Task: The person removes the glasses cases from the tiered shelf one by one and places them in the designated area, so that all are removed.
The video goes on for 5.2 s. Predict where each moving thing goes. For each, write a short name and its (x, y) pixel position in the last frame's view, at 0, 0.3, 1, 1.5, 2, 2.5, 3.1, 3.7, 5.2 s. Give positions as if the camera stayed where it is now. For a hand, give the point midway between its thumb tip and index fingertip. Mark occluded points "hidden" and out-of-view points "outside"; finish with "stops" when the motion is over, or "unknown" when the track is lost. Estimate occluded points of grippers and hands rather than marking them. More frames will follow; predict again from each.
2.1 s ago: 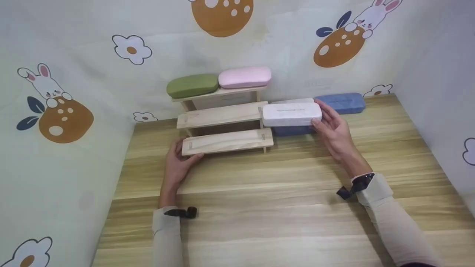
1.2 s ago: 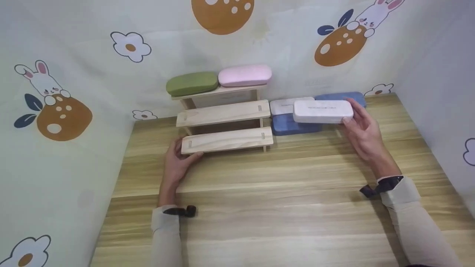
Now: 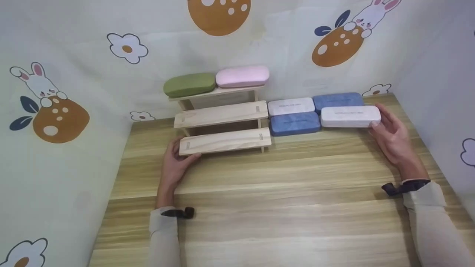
right hand: (371, 117) (370, 119) (364, 121) (361, 120) (361, 120) (358, 118) (334, 116) (308, 111) (267, 88)

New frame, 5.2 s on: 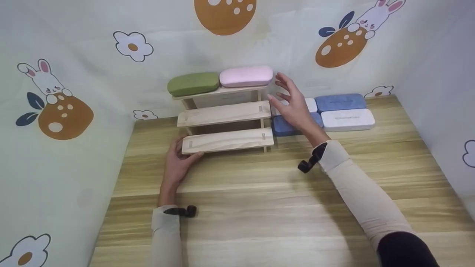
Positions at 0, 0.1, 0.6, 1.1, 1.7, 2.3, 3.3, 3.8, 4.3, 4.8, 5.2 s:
pink glasses case: (246, 76) (246, 76) (246, 76) (246, 76) (246, 76) (254, 81) (278, 90) (286, 100) (294, 107) (299, 120) (304, 128)
right hand: (270, 87) (270, 85) (266, 78) (263, 77) (258, 78) (266, 85) (292, 91) (300, 102) (308, 109) (313, 122) (317, 129)

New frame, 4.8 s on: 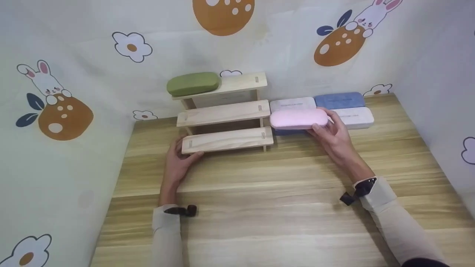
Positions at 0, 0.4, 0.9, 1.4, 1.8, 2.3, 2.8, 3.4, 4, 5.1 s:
pink glasses case: (298, 119) (302, 126) (302, 139) stops
right hand: (312, 120) (317, 127) (314, 138) (313, 138) (314, 139) (315, 139) (315, 139) (315, 139) (314, 141) (313, 127)

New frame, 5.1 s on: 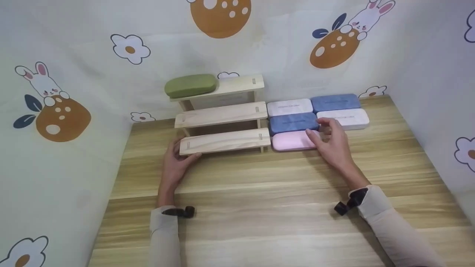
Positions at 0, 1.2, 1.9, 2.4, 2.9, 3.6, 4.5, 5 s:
green glasses case: (191, 85) (191, 85) (191, 85) (191, 85) (192, 85) (194, 86) (213, 90) (234, 95)
right hand: (309, 128) (242, 99) (214, 90) (206, 88) (201, 87) (202, 89) (221, 94) (245, 100)

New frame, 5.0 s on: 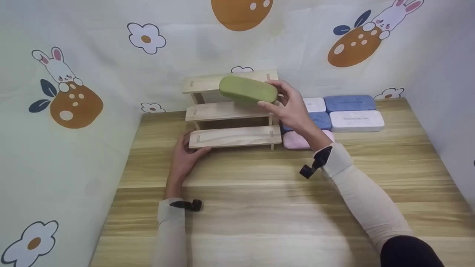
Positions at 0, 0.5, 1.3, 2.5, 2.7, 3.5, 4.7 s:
green glasses case: (248, 90) (268, 107) (299, 118) (334, 131) (336, 131) (355, 133) (363, 137)
right hand: (259, 95) (281, 112) (311, 122) (347, 132) (350, 132) (370, 134) (382, 136)

